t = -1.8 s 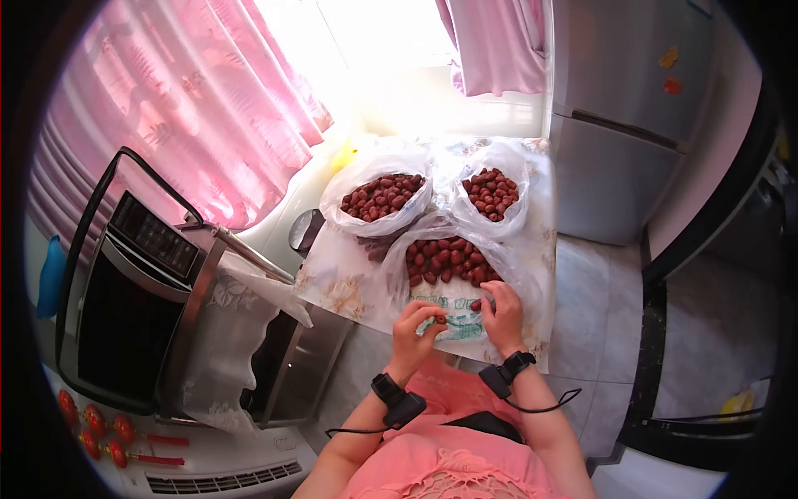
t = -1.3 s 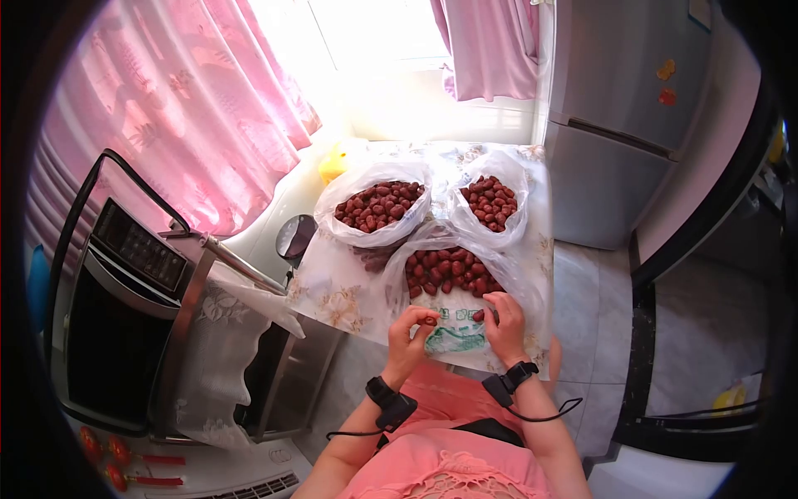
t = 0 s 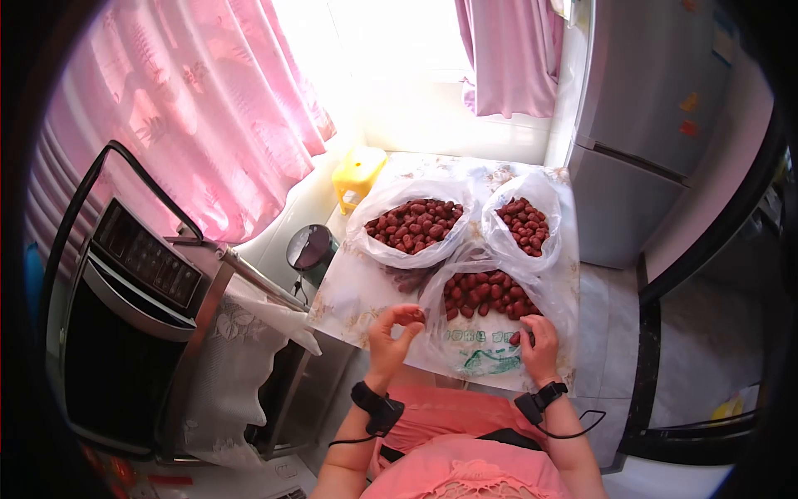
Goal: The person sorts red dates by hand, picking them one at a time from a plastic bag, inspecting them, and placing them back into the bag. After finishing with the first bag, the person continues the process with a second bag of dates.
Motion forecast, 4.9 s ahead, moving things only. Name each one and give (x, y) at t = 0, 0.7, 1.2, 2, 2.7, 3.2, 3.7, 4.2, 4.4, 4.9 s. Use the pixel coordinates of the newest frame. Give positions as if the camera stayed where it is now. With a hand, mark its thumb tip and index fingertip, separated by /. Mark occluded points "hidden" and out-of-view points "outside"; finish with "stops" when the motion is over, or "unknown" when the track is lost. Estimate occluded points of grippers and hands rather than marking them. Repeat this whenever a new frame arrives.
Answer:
red date: hidden hidden (483, 317) (477, 335) (466, 335) (440, 323) hidden hidden hidden hidden
red date: hidden hidden hidden (490, 339) (490, 339) (490, 339) (490, 339) (489, 335) (468, 323) (433, 324)
left hand: (421, 324)/(416, 309) (470, 302)/(474, 285) (480, 325)/(488, 307) (479, 343)/(480, 328) (465, 334)/(473, 332) (448, 331)/(443, 318) (429, 266)/(425, 249) (488, 343)/(493, 331) (467, 329)/(471, 319) (442, 330)/(434, 318)

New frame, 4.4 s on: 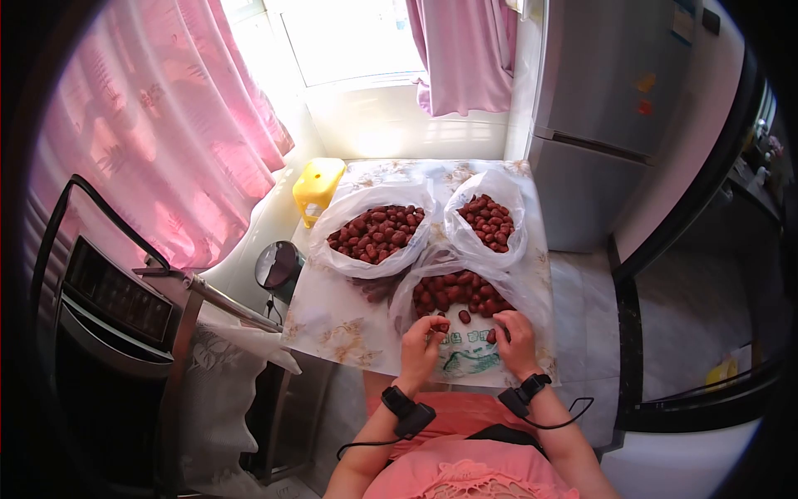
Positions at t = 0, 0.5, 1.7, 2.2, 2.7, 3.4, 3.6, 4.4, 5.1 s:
red date: (441, 327) (406, 331) (410, 334) (415, 337) (417, 343) (369, 303) (339, 265) hidden hidden
red date: (464, 317) (464, 317) (464, 317) (464, 317) (464, 317) (464, 317) (464, 317) (464, 321) (436, 340)
left hand: (441, 333)/(444, 322) (416, 336)/(406, 326) (417, 338)/(413, 326) (423, 341)/(416, 332) (424, 345)/(418, 340) (377, 311)/(369, 297) (346, 269)/(335, 257) (458, 328)/(463, 316) (431, 339)/(440, 330)

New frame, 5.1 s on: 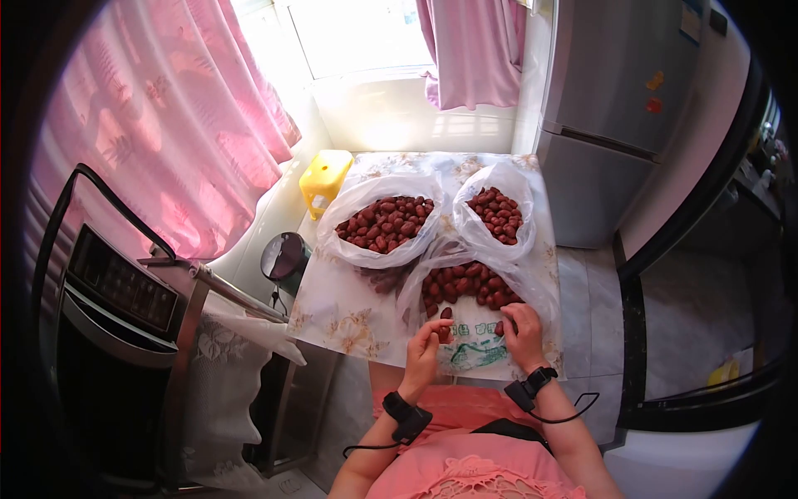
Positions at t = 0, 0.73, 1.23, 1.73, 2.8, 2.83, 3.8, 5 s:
red date: (444, 332) (408, 326) (405, 324) (411, 326) (405, 326) (405, 326) (410, 326) (352, 289)
left hand: (440, 331)/(449, 322) (414, 331)/(409, 323) (399, 322)/(407, 315) (418, 331)/(411, 321) (407, 324)/(412, 321) (407, 324)/(412, 321) (414, 330)/(412, 322) (362, 292)/(343, 283)

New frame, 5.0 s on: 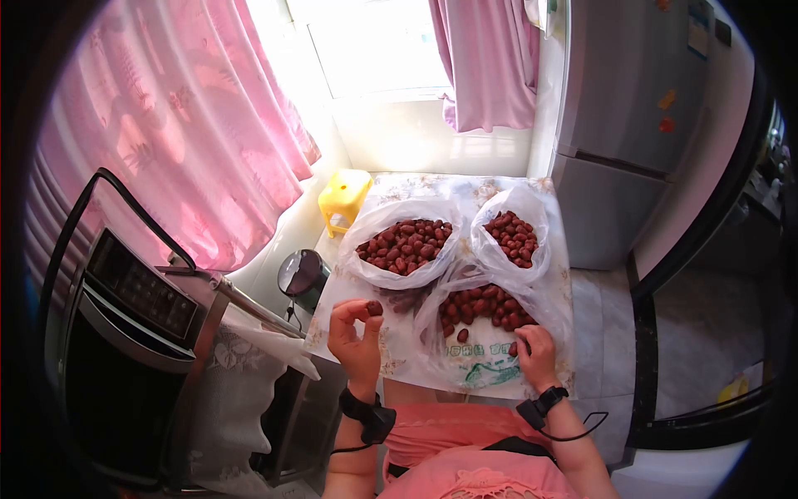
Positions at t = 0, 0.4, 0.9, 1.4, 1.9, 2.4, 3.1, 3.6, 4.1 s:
red date: (463, 336) (463, 336) (465, 336) (449, 345) stops
left hand: (384, 311)/(366, 302) (401, 278)/(392, 269) (462, 342)/(468, 329) (456, 351)/(446, 341) (450, 355)/(446, 346) (444, 355)/(448, 346) (454, 358)/(446, 349) (447, 356)/(444, 345) (447, 355)/(443, 344)

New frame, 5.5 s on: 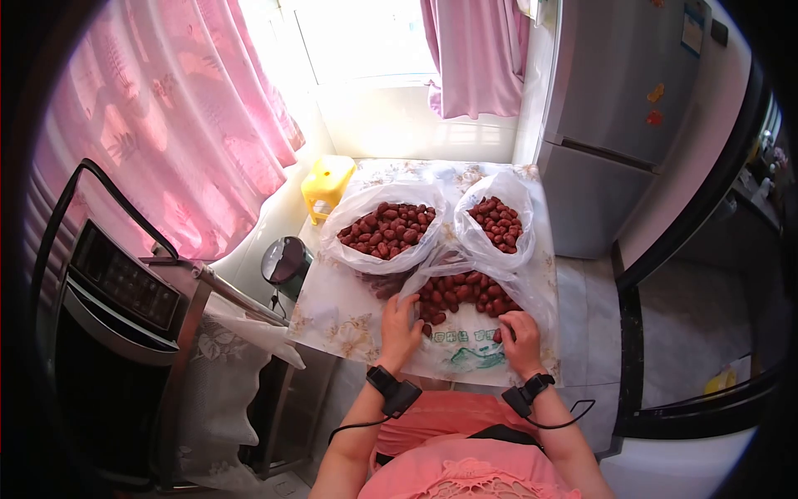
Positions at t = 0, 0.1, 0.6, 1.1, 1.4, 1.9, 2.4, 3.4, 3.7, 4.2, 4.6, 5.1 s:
red date: hidden hidden (452, 332) (452, 332) (452, 332) (452, 332) (453, 332) (415, 322) (418, 326) (418, 326) (410, 321) (412, 319)
left hand: (420, 322)/(418, 296) (416, 322)/(421, 295) (424, 352)/(430, 335) (373, 487)/(381, 487) outside/(377, 495) (389, 445)/(401, 435) (449, 337)/(450, 328) (416, 324)/(418, 315) (423, 329)/(417, 319) (424, 329)/(417, 320) (405, 321)/(410, 309) (409, 321)/(410, 309)

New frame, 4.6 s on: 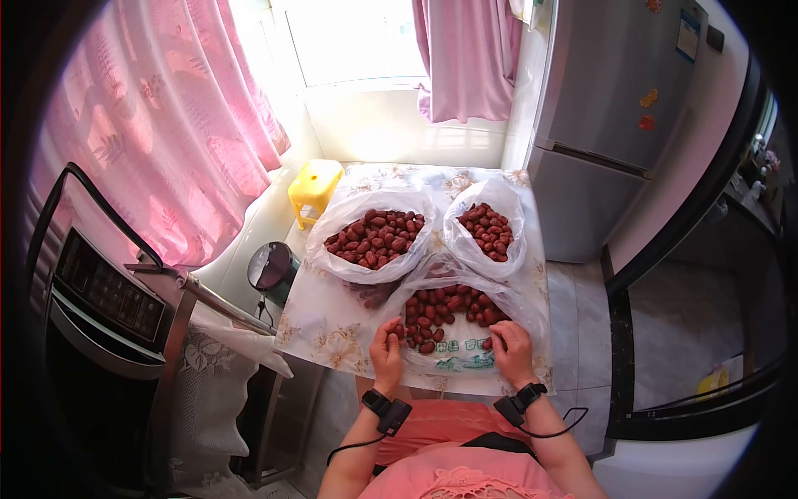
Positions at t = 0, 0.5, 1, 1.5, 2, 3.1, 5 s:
left hand: (394, 331)/(399, 319) (398, 332)/(399, 320) (410, 336)/(402, 322) (411, 341)/(406, 328) (411, 342)/(407, 328) (428, 330)/(426, 319) (423, 360)/(413, 349)

